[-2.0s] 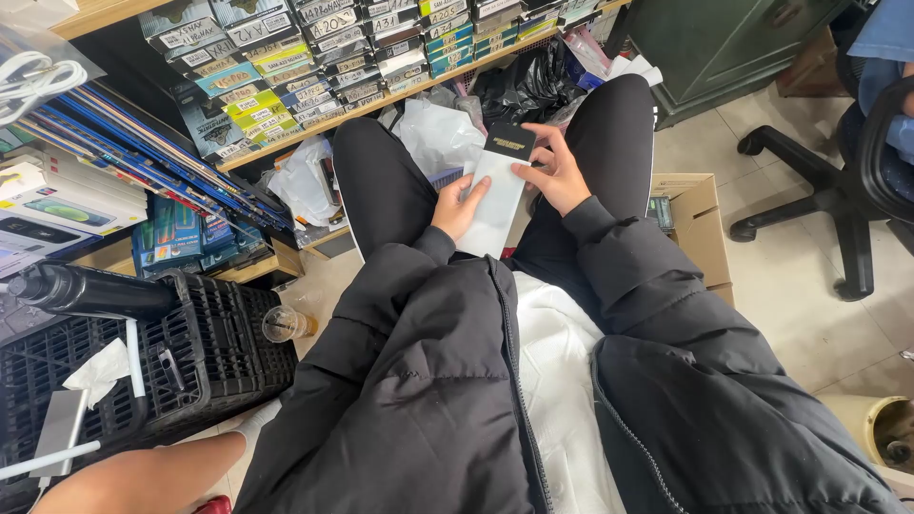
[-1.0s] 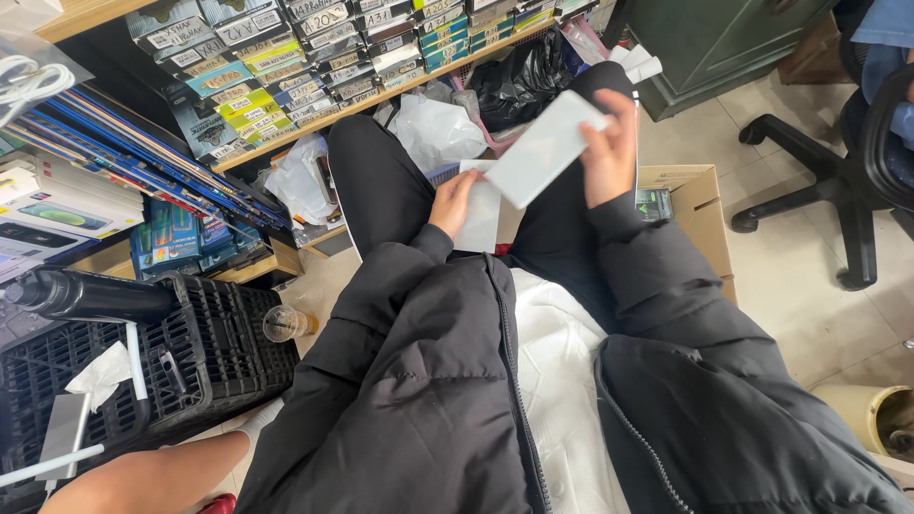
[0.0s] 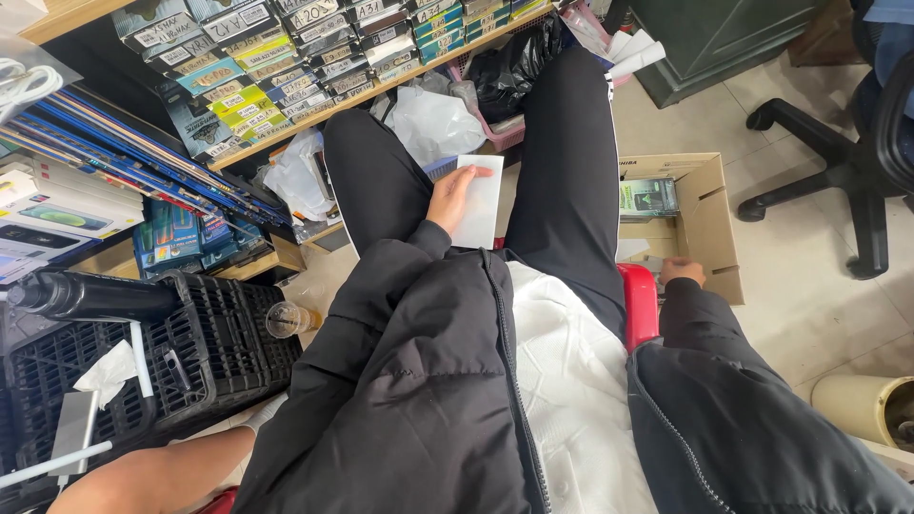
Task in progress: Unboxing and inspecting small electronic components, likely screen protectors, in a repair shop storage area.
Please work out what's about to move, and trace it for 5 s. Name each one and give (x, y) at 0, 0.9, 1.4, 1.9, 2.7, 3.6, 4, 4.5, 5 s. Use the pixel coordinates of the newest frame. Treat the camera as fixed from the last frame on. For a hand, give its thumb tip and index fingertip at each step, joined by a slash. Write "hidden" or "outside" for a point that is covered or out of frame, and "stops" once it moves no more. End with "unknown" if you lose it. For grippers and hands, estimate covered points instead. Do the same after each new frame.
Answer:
black screen protector with gold print: hidden hidden hidden hidden hidden (535, 126) (535, 126) (519, 143) (513, 140)
left hand: (473, 166)/(492, 169) (471, 171)/(491, 172) (475, 179)/(483, 159) (491, 183)/(487, 158) (499, 183)/(503, 185) (493, 176)/(496, 181) (484, 169)/(494, 179) (494, 176)/(498, 175) (483, 172)/(489, 170)
right hand: (670, 261)/(672, 261) (641, 255)/(645, 253) (601, 107)/(593, 102) (509, 153)/(502, 159) (512, 152)/(510, 157) (547, 124)/(543, 131) (556, 112)/(545, 113) (531, 130)/(572, 85) (485, 188)/(469, 164)

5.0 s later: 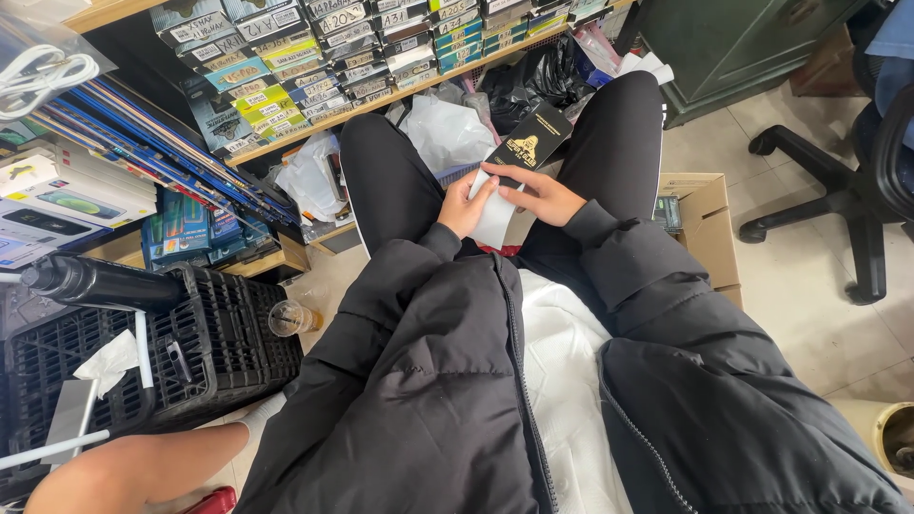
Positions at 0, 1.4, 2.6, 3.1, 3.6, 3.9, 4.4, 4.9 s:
black screen protector with gold print: (527, 147) (527, 148) (513, 142) (505, 139) (503, 137) (518, 146) stops
right hand: (498, 192)/(483, 168) (504, 176)/(498, 144) (499, 197)/(485, 168) (504, 180)/(492, 148) (519, 162)/(512, 139) (532, 151)/(555, 108) (521, 162)/(520, 124) (499, 191)/(485, 157)

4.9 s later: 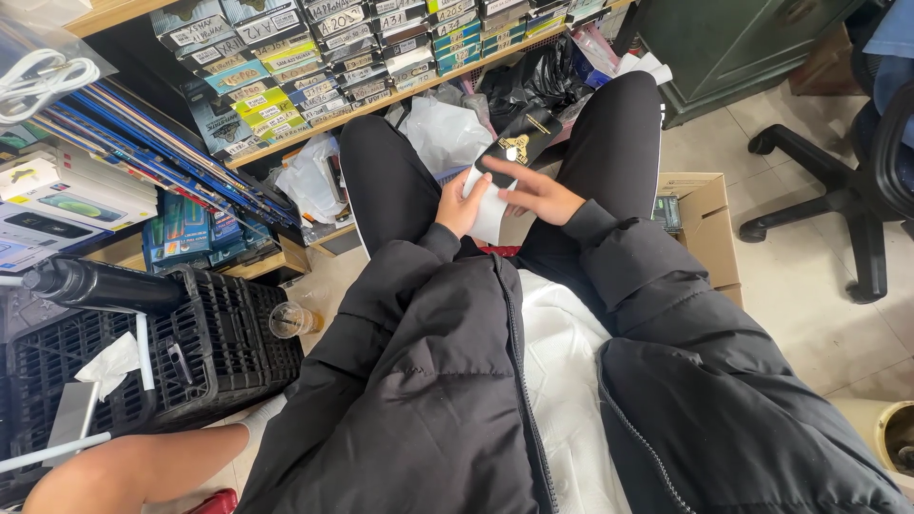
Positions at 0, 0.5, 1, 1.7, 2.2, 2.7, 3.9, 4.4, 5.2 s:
right hand: (498, 191)/(484, 157) (528, 153)/(548, 106) (514, 162)/(516, 122) (519, 160)/(525, 120) (506, 173)/(501, 139) (500, 195)/(487, 167) (499, 194)/(484, 165) (519, 163)/(524, 123) (543, 141)/(568, 106)

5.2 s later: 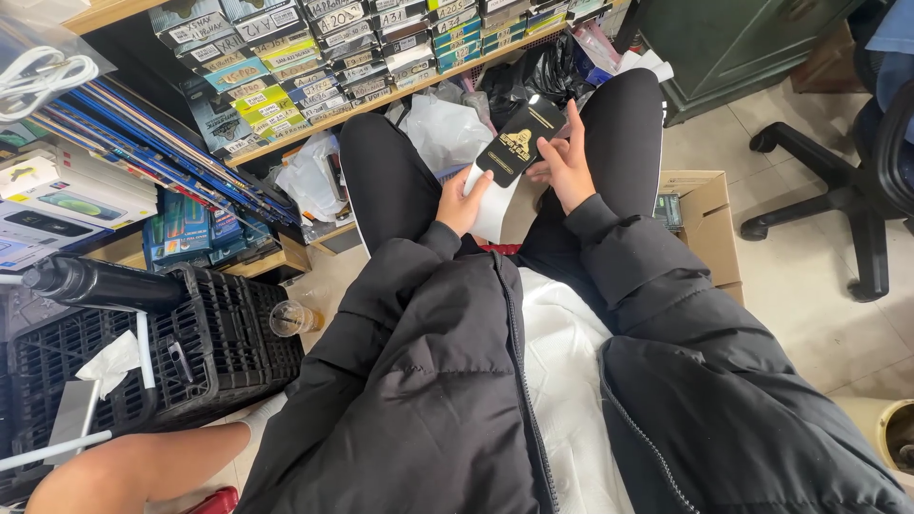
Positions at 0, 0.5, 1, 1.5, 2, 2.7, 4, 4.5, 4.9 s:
white protector sleeve: (491, 206) (491, 208) (493, 209) (492, 213) (493, 206) (498, 200) (501, 202) (489, 197) (501, 185)
black screen protector with gold print: (520, 141) (520, 145) (524, 149) (525, 148) (521, 142) (558, 117) (526, 143) hidden hidden
right hand: (544, 139)/(568, 104) (509, 168)/(506, 132) (530, 147)/(544, 104) (497, 190)/(482, 164) (546, 138)/(571, 110) (563, 125)/(578, 104) (528, 148)/(554, 102) (510, 170)/(511, 162) (512, 157)/(509, 144)

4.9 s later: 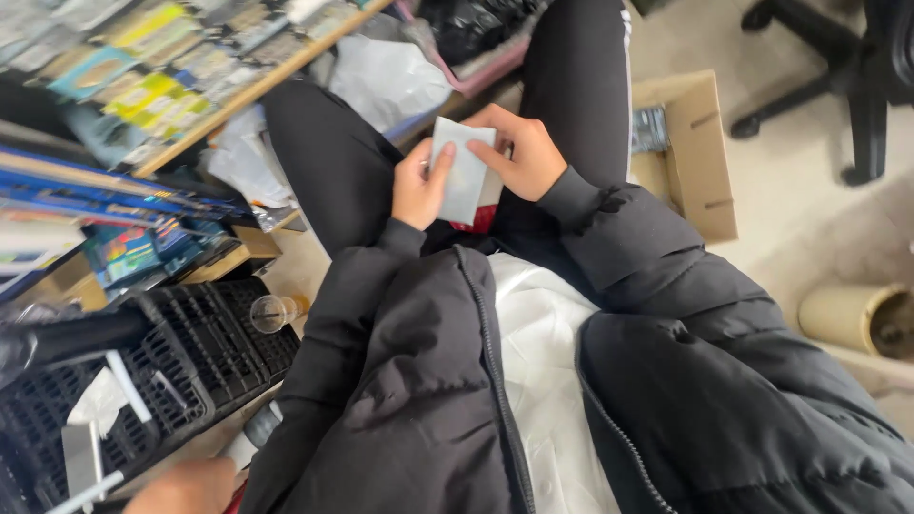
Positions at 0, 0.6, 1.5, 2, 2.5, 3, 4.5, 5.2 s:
white protector sleeve: (461, 171) (701, 118) hidden hidden hidden hidden hidden hidden
stack of white sleeved screen protectors: hidden (635, 188) (628, 236) (675, 177) (552, 152) (441, 111) (397, 84) (395, 99)
black and silver anti-static protector box: hidden (643, 159) (643, 159) (643, 159) (643, 159) (643, 159) (581, 58) (458, 145)
left hand: (450, 146)/(457, 150) (475, 149)/(485, 153) (488, 172)/(496, 171) (478, 127)/(488, 133) (583, 133)/(609, 146) (438, 70)/(443, 45) (364, 64)/(394, 34) (381, 80)/(394, 68)
right hand: (467, 141)/(460, 126) (716, 133)/(739, 127) (631, 256)/(642, 241) (695, 195)/(705, 190) (582, 139)/(561, 105) (625, 267)/(665, 231) (576, 0)/(567, 38) (446, 100)/(447, 91)

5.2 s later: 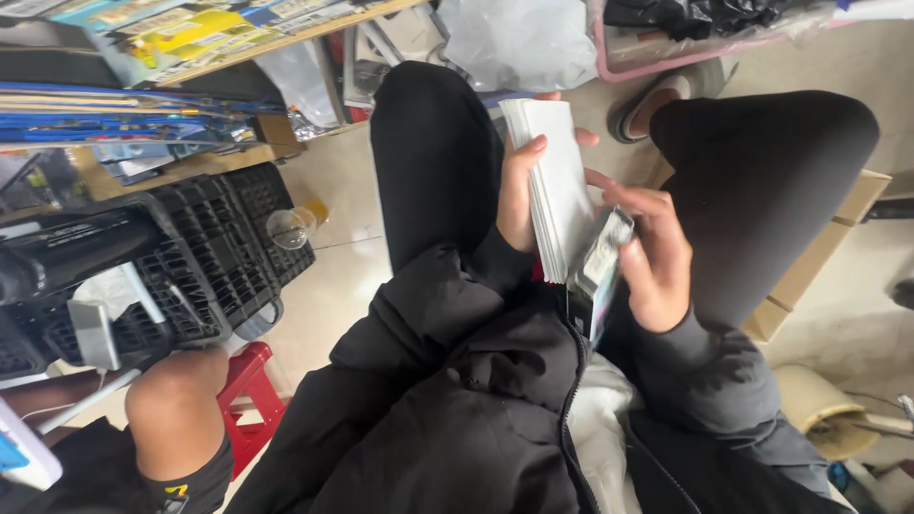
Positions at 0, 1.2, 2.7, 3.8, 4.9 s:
stack of white sleeved screen protectors: (551, 186) (627, 183) hidden hidden hidden
black and silver anti-static protector box: (600, 274) (627, 263) (651, 277) (778, 264) (804, 197)
left hand: (540, 138)/(558, 100) (626, 197)/(650, 147) (640, 209)/(647, 198) (606, 160)/(635, 156) (624, 163)/(646, 168)
right hand: (622, 245)/(617, 192) (617, 273)/(618, 198) (673, 265)/(616, 203) (730, 342)/(777, 196) (778, 223)/(799, 210)

